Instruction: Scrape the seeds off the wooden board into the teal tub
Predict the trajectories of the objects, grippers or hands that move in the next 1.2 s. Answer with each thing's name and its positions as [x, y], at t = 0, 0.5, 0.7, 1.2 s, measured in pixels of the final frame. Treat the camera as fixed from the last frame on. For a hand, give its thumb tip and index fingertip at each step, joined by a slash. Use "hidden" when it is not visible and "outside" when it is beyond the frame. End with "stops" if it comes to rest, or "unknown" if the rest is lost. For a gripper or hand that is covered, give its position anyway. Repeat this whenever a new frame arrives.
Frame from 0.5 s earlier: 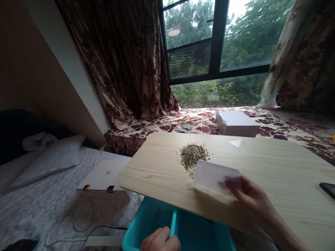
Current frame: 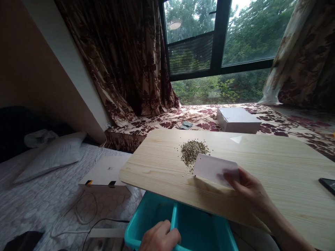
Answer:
translucent white plastic scraper: [216, 172] [213, 184] [214, 188] [217, 166]
teal plastic tub: hidden hidden [177, 226] [184, 227]
right hand: [224, 173]/[222, 171] [222, 185]/[220, 185] [225, 185]/[221, 184] [223, 170]/[222, 168]

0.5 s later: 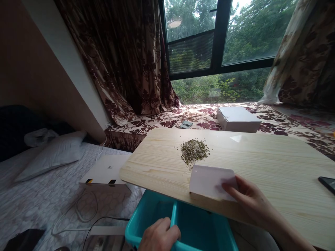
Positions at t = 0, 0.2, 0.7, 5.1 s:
translucent white plastic scraper: [213, 183] [214, 186] [216, 164] [214, 162]
teal plastic tub: hidden [177, 223] [184, 225] hidden
right hand: [222, 183]/[219, 184] [224, 183]/[220, 182] [223, 169]/[222, 167] [221, 164]/[219, 164]

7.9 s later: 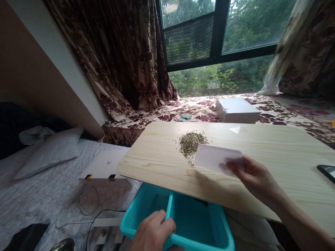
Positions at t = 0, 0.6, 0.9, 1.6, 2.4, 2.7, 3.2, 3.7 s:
left hand: [173, 246]/[169, 234] [176, 243]/[169, 233] [175, 243]/[167, 233] [173, 244]/[168, 232] [179, 242]/[173, 234] [185, 250]/[172, 234] [179, 245]/[172, 234] [180, 244]/[172, 232]

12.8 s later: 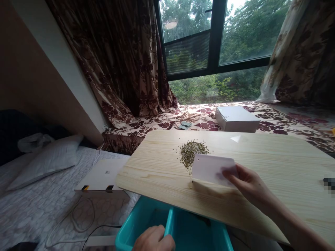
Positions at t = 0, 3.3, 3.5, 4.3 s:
translucent white plastic scraper: [214, 170] [212, 169] [214, 167] [214, 180]
right hand: [222, 171]/[221, 174] [220, 169]/[220, 172] [221, 169]/[221, 171] [224, 181]/[223, 184]

